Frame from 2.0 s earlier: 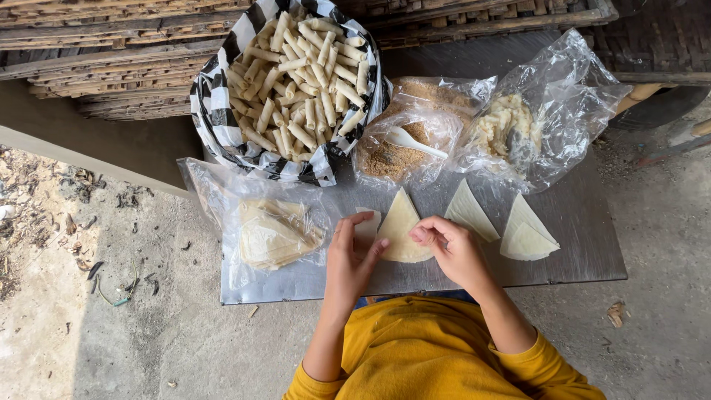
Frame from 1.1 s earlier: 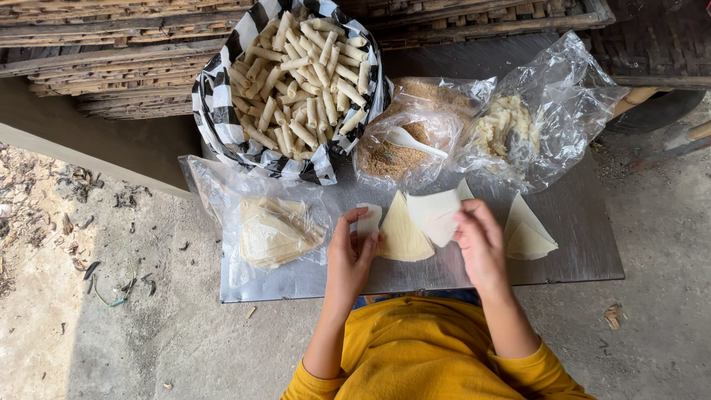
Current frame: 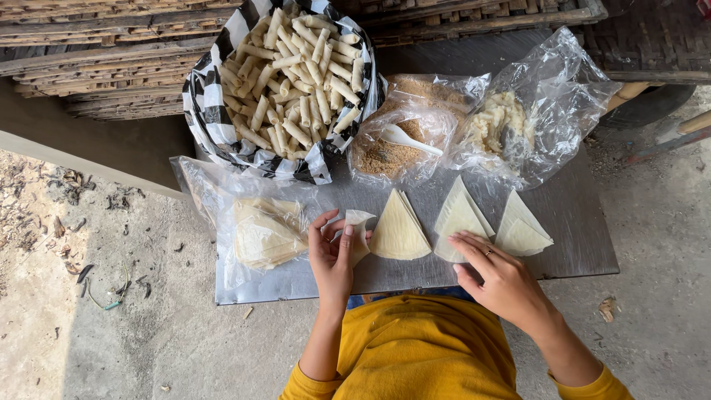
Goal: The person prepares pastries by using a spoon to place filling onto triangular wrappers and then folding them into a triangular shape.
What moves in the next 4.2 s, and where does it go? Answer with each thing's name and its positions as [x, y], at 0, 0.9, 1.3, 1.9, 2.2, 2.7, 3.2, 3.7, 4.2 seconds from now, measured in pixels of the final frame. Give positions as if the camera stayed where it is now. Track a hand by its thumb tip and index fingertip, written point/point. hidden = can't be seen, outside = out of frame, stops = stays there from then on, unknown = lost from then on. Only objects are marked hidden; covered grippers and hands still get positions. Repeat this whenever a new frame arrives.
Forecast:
triangular pastry wrapper: [458, 224] [457, 206] stops
triangular pastry wrapper: [398, 229] [442, 215] [461, 237] [462, 246] [472, 248] stops
narrow torn wrapper scrap: [358, 228] [366, 227] [365, 226] [364, 214] [351, 224] stops
left hand: [350, 229]/[338, 212] [372, 236]/[355, 215] [358, 234]/[348, 218] [364, 222]/[357, 202] [446, 264]/[444, 238] [470, 279]/[459, 243] [466, 273]/[458, 243] [465, 271]/[457, 245] [461, 266]/[458, 244]
right hand: [461, 268]/[455, 240] [472, 206]/[463, 198] [478, 260]/[464, 248] [454, 287]/[461, 256] [529, 206]/[531, 186] [538, 143]/[507, 120] [537, 151]/[509, 140] [491, 220]/[465, 220] [512, 223]/[469, 218]

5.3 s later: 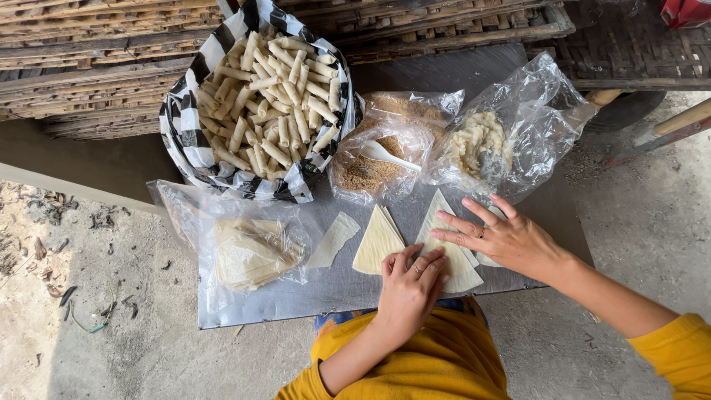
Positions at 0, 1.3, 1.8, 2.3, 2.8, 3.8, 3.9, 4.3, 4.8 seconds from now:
right hand: [491, 223]/[434, 238] [497, 204]/[442, 199] [507, 218]/[451, 204] [495, 214]/[434, 207] [492, 249]/[443, 238] [484, 260]/[443, 241] [483, 260]/[444, 247] [483, 253]/[440, 236] [485, 266]/[445, 249]

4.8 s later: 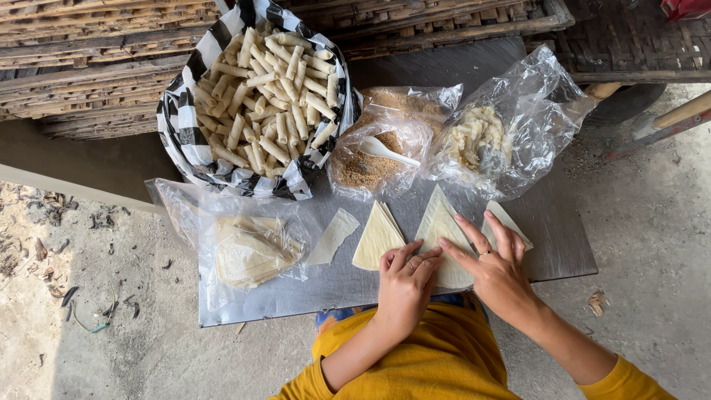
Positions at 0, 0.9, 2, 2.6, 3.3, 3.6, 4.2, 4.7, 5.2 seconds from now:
white plastic spoon: [384, 151] [388, 150] [405, 156] [469, 257] [479, 251] [416, 151] [387, 150] stops
left hand: [433, 271]/[440, 255] [435, 265]/[428, 257] [446, 275]/[432, 259] [434, 271]/[426, 258] [431, 275]/[425, 257] [433, 277]/[429, 260] [444, 294]/[438, 268] [440, 270]/[435, 268] [439, 261]/[435, 257]
right hand: [483, 261]/[442, 244] [419, 178]/[421, 158] [443, 153]/[440, 151] [517, 265]/[510, 260] [527, 272]/[527, 268] [456, 164]/[453, 154] [474, 278]/[488, 269] [453, 284]/[462, 263] [457, 264]/[464, 256]

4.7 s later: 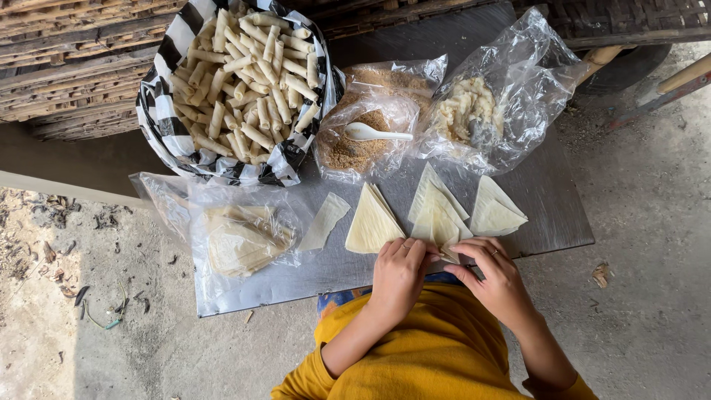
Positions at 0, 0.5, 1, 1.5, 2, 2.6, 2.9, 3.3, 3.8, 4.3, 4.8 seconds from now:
white plastic spoon: [374, 133] [374, 133] [374, 133] [374, 133] [374, 133] [374, 133] [374, 133] [374, 133] [372, 135] [371, 135] [398, 141]
triangular pastry wrapper: [442, 241] [440, 241] [440, 242] [438, 241] [436, 243] [445, 219] [438, 207] [415, 169] hidden hidden hidden
left hand: [434, 256]/[429, 254] [433, 247]/[428, 243] [431, 247]/[428, 242] [433, 247]/[430, 242] [429, 248]/[427, 242] [428, 242]/[412, 226] [426, 244]/[412, 230] [426, 242]/[412, 232] [426, 240]/[420, 238] [428, 242]/[422, 238] [425, 243]/[415, 231]
right hand: [448, 270]/[456, 248] [452, 249]/[459, 241] [451, 245]/[457, 241] [451, 252]/[450, 239] [452, 250]/[448, 241] [465, 240]/[443, 211] [463, 212]/[443, 193] [425, 169]/[423, 150] [389, 147]/[388, 120] [384, 140]/[380, 129] [425, 141]/[421, 130]

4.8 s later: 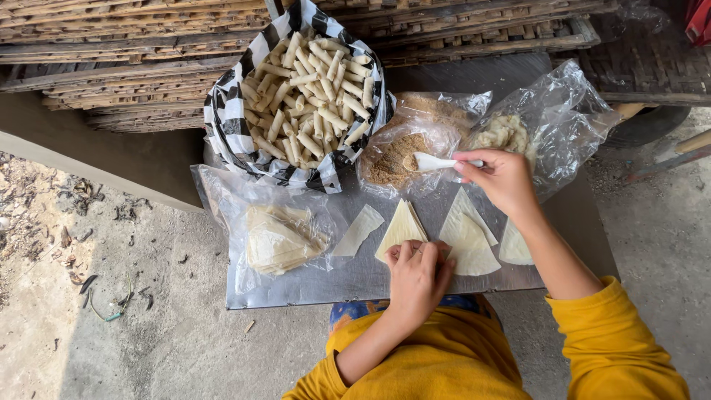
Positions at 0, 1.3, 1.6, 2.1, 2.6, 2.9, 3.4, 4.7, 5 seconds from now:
white plastic spoon: [433, 162] [511, 246] [453, 173] [407, 164] stops
triangular pastry wrapper: [471, 247] [471, 247] [471, 247] [476, 243] [478, 245] [473, 246] [475, 246] [468, 254] [463, 233]
left hand: [452, 261]/[444, 249] [445, 260]/[440, 246] [447, 265]/[442, 251] [460, 277]/[455, 253] [459, 270]/[457, 262] [458, 251]/[452, 249] [453, 263]/[454, 252] [456, 261]/[446, 247] [442, 238]/[440, 224]
right hand: [459, 166]/[456, 155] [542, 257]/[543, 249] [475, 177]/[473, 171] [492, 256]/[500, 246] [475, 268]/[479, 252] [472, 259]/[480, 249] [480, 267]/[475, 254] [482, 282]/[467, 262] [486, 241]/[471, 207]

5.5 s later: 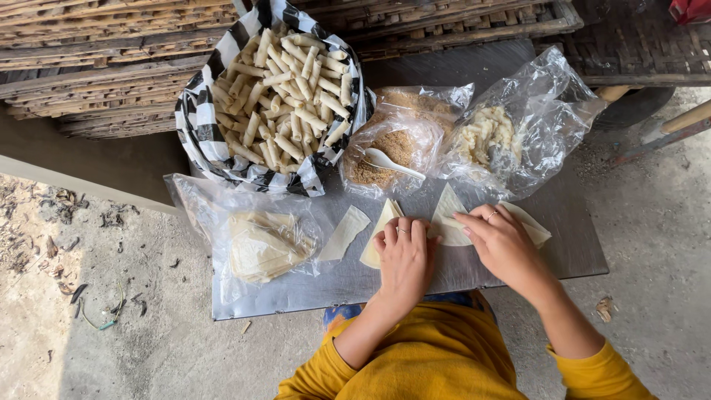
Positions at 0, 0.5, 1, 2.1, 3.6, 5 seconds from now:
white plastic spoon: [389, 162] [389, 162] [390, 159] [430, 184] [437, 197] [396, 167]
left hand: [436, 238]/[426, 225] [437, 236]/[426, 227] [439, 234]/[434, 228] [440, 238]/[433, 226] [435, 240]/[431, 222] [442, 223]/[439, 220]
right hand: [466, 231]/[455, 212] [379, 138]/[383, 131] [410, 170]/[409, 159] [464, 195]/[462, 186] [471, 222]/[466, 210] [459, 224]/[455, 211]

